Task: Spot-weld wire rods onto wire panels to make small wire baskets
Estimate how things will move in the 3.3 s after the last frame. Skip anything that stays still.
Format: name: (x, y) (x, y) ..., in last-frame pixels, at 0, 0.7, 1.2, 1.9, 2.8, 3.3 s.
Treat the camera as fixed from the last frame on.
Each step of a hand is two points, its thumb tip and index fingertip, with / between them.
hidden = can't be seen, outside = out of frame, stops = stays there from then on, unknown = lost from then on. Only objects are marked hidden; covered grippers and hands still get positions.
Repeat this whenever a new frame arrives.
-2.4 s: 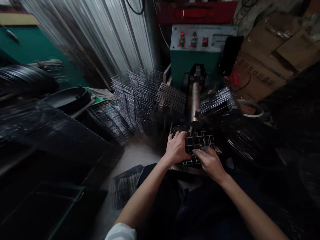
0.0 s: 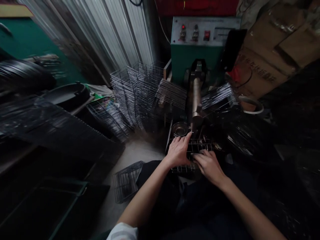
small wire basket: (192, 155) (195, 148) (195, 145) (193, 139) (192, 135) (188, 130)
left hand: (190, 162)/(191, 132) (192, 157)/(189, 125) (194, 153)/(189, 120) (193, 142)/(187, 111) (182, 119)/(182, 114) (179, 112)/(182, 109)
right hand: (196, 160)/(191, 156) (201, 157)/(193, 151) (201, 153)/(194, 148) (198, 139)/(199, 136) (212, 120)/(210, 118) (204, 111)/(205, 113)

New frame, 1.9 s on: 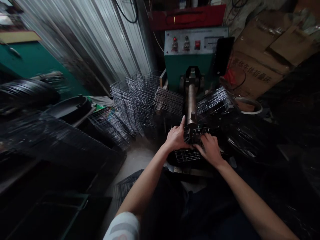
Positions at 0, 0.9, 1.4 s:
small wire basket: (191, 144) (191, 140) (186, 135)
left hand: (192, 148)/(183, 116) (180, 125)/(180, 119) (176, 118)/(179, 115)
right hand: (196, 144)/(198, 141) (209, 124)/(208, 122) (201, 115)/(202, 117)

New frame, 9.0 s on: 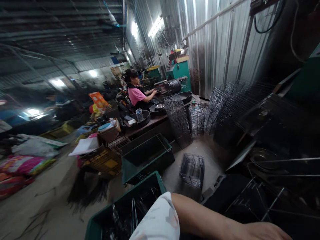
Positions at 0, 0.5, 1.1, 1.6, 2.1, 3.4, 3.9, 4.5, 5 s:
small wire basket: hidden (278, 201) outside (298, 236) (296, 234) (291, 225) (293, 228) (295, 231) (308, 236)
rectangular wire frame: hidden hidden hidden hidden hidden hidden outside outside (315, 239)

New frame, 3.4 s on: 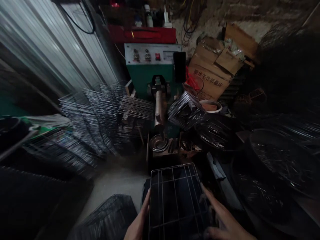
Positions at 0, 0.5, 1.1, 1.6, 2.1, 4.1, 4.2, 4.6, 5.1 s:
small wire basket: (176, 201) (177, 202) (179, 204) (180, 205) (179, 202) hidden hidden (176, 191) (176, 191)
rectangular wire frame: hidden (193, 111) (204, 131) (182, 203) (180, 203) hidden hidden hidden hidden
rectangular wire frame: hidden hidden hidden hidden hidden hidden hidden (209, 129) (241, 148)
right hand: (208, 232)/(202, 188) (203, 113)/(204, 111) (223, 129)/(218, 128) (207, 190)/(202, 176) (204, 188)/(199, 180) (211, 168)/(209, 165) (215, 140)/(215, 139) (216, 128)/(218, 128) (301, 168)/(304, 176)

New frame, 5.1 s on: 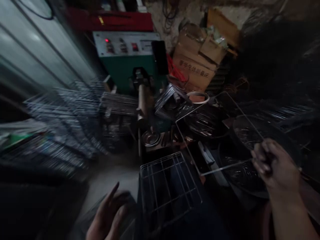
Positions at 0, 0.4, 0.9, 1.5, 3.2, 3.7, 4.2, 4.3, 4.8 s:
small wire basket: (167, 187) (172, 190) (174, 184) (176, 186) hidden (169, 177) (156, 160) (153, 156) (150, 161)
rectangular wire frame: (220, 133) (172, 198) (172, 188) (174, 188) hidden hidden hidden hidden hidden
bunch of short wire rods: hidden hidden hidden hidden (258, 145) (243, 143) (223, 141) (218, 140) (165, 154)
left hand: (125, 204)/(118, 186) (134, 207)/(128, 191) (142, 189)/(142, 178) (147, 196)/(144, 183) unknown
right hand: (264, 144)/(266, 150) (206, 195)/(202, 184) (193, 176)/(190, 167) (193, 178)/(190, 170) (252, 144)/(252, 145) unknown

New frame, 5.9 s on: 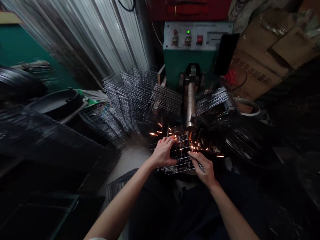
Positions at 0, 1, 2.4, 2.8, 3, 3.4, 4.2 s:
small wire basket: (176, 155) (177, 156) (179, 141) (176, 142) (174, 142) (172, 146) (204, 155)
bunch of short wire rods: (198, 163) (200, 171) (199, 142) (211, 153) (212, 160) (210, 168) (198, 169)
left hand: (177, 161)/(178, 144) (177, 167)/(180, 149) (178, 145)/(179, 130) (166, 151)/(160, 131) (162, 154)/(154, 138) (162, 159)/(153, 147) (192, 168)/(187, 151)
right hand: (193, 160)/(188, 154) (195, 167)/(190, 161) (194, 141)/(193, 141) (204, 152)/(205, 151) (207, 162)/(210, 160) (204, 171)/(205, 169) (197, 168)/(187, 163)

